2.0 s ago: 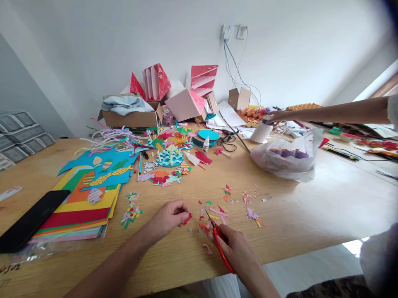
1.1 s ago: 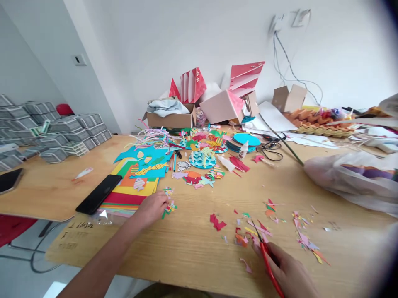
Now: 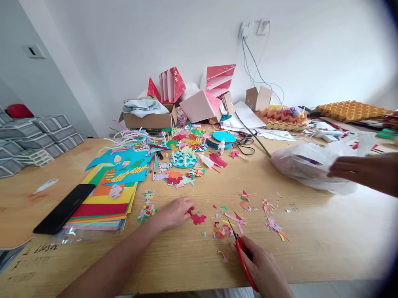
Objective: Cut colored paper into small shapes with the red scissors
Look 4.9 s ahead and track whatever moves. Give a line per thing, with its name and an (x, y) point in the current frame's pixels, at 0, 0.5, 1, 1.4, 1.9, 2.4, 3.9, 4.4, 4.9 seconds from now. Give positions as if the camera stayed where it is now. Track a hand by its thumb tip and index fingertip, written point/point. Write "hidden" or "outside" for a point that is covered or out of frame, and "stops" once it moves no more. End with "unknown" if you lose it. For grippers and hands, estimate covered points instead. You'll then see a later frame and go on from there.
red-handled scissors: (241, 252) (237, 251) (239, 246) (219, 218) (226, 219) (227, 247) (238, 230) (231, 249) (231, 247)
small red paper scrap: (191, 212) (187, 211) (189, 208) (208, 213) (213, 213) (219, 209) (227, 220) stops
left hand: (189, 213)/(193, 214) (185, 214)/(189, 212) (185, 210)/(191, 212) (208, 214)/(208, 214) (213, 214)/(211, 215) (220, 211)/(217, 215) (231, 218)/(225, 222) (227, 215)/(222, 219) (228, 218)/(225, 222)
right hand: (231, 245)/(238, 257) (226, 244)/(235, 257) (226, 239)/(234, 250) (207, 216)/(212, 217) (214, 214)/(219, 217) (217, 239)/(221, 247) (229, 222)/(231, 230) (221, 237)/(225, 247) (219, 238)/(224, 248)

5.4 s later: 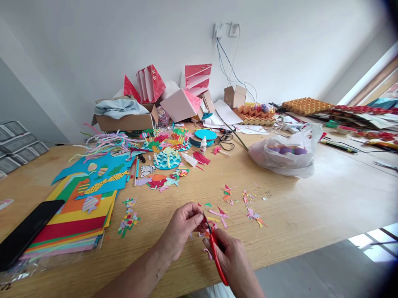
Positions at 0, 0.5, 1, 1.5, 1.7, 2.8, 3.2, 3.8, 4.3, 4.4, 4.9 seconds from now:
red-handled scissors: (214, 247) (214, 246) (215, 247) (218, 252) (219, 253) (220, 226) (219, 222) (218, 222) (214, 247) stops
left hand: (208, 215)/(204, 219) (205, 215)/(204, 220) (206, 215)/(203, 219) (208, 219)/(205, 223) (210, 221)/(206, 225) (211, 220)/(205, 224) (210, 219)/(206, 223) (210, 224)/(206, 228) (206, 215)/(203, 221) (206, 215)/(203, 221) (208, 221)/(206, 225)
right hand: (203, 239)/(211, 251) (203, 239)/(214, 253) (204, 241)/(215, 254) (206, 246)/(215, 256) (207, 246)/(215, 256) (208, 226)/(213, 227) (207, 220)/(212, 223) (207, 219)/(211, 222) (205, 235)/(209, 246) (203, 238)/(207, 248) (203, 240)/(211, 250)

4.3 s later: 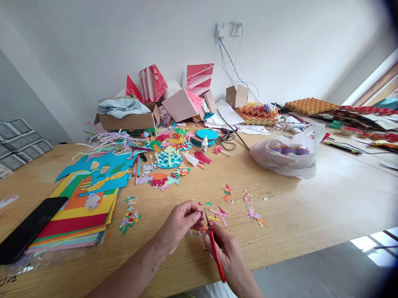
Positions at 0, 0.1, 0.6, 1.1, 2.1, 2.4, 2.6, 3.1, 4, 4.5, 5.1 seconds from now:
red-handled scissors: (214, 245) (213, 245) (213, 245) (213, 246) (213, 224) (207, 231) (204, 234) (215, 229) (217, 222) (213, 222) (210, 220)
left hand: (206, 213)/(203, 219) (206, 213)/(203, 219) (208, 219)/(206, 223) (206, 216)/(202, 220) (201, 213)/(201, 228) (205, 221)/(203, 228) (206, 221)/(206, 228) (203, 219)/(199, 222) (204, 221)/(202, 223) (199, 219)/(199, 221) (198, 216)/(197, 219)
right hand: (205, 234)/(209, 244) (203, 236)/(207, 246) (203, 238)/(210, 248) (202, 241)/(212, 252) (208, 221)/(208, 224) (213, 231)/(209, 238) (210, 231)/(206, 241) (210, 225)/(207, 225) (203, 220)/(209, 221) (200, 219)/(205, 222) (198, 216)/(203, 219)

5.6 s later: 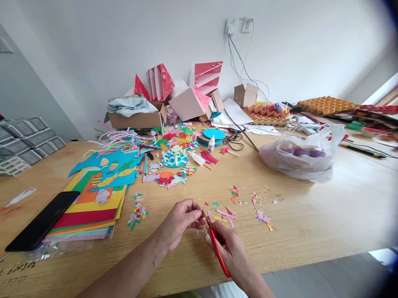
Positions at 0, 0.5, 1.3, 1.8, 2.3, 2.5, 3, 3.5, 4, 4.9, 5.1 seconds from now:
red-handled scissors: (215, 243) (216, 243) (242, 232) (253, 234) (252, 233) (253, 235) (253, 236) (254, 237) (253, 236) (227, 224) (212, 216)
small red paper scrap: (203, 214) (205, 215) (159, 204) (138, 213) hidden hidden hidden hidden hidden hidden hidden
left hand: (205, 213)/(203, 215) (208, 215)/(206, 217) (159, 205)/(160, 208) (134, 211)/(137, 217) (154, 213)/(159, 215) (183, 220)/(189, 217) (193, 215)/(197, 216) (186, 207)/(190, 209) (184, 214)/(187, 216) (192, 220)/(191, 219) (198, 227)/(198, 222)
right hand: (205, 234)/(216, 244) (208, 236)/(218, 247) (231, 227)/(240, 241) (242, 228)/(243, 241) (243, 228)/(244, 243) (242, 228)/(245, 244) (243, 227)/(246, 244) (242, 229)/(248, 246) (242, 229)/(247, 246) (213, 226)/(217, 224) (201, 218)/(205, 215)

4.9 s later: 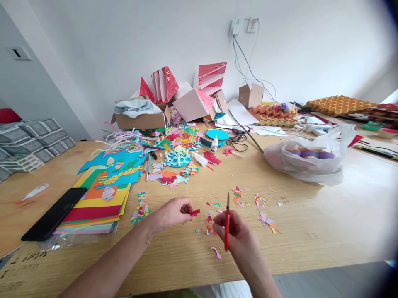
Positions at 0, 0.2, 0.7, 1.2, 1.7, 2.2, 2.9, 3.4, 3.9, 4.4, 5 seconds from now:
red-handled scissors: (227, 223) (212, 215) (216, 215) (208, 250) (204, 249) (207, 227) (227, 222) (224, 248) (226, 251) (226, 250) (228, 249)
small red paper strip: (195, 213) (198, 217) (198, 210) (193, 211) (191, 215) (183, 221) (214, 217) (217, 216) (219, 219) (218, 218) (224, 222)
left hand: (192, 218)/(192, 217) (198, 225)/(198, 221) (198, 214)/(195, 218) (194, 213)/(193, 219) (191, 219)/(190, 223) (188, 219)/(184, 223) (218, 216)/(211, 220) (220, 212)/(215, 216) (223, 215)/(218, 219) (221, 211)/(216, 218) (227, 219)/(223, 225)
right hand: (213, 224)/(218, 223) (201, 216)/(205, 214) (206, 213)/(210, 218) (196, 241)/(206, 253) (193, 241)/(203, 254) (193, 230)/(199, 232) (215, 217)/(220, 223) (214, 238)/(219, 247) (215, 239)/(221, 251) (213, 240)/(221, 255) (217, 240)/(226, 254)

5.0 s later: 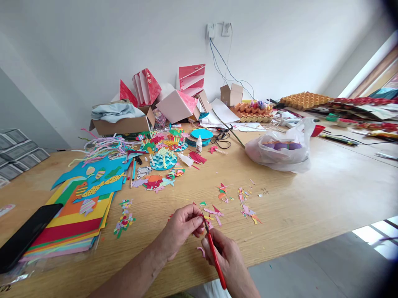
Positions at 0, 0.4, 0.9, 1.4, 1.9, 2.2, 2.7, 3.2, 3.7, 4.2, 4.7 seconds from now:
right hand: (200, 239)/(209, 252) (201, 242)/(213, 256) (204, 242)/(210, 251) (205, 247)/(219, 256) (205, 244)/(213, 252) (204, 244)/(216, 254) (205, 245)/(217, 258) (205, 243)/(213, 252) (205, 243)/(220, 256) (204, 243)/(214, 253) (205, 244)/(218, 255)

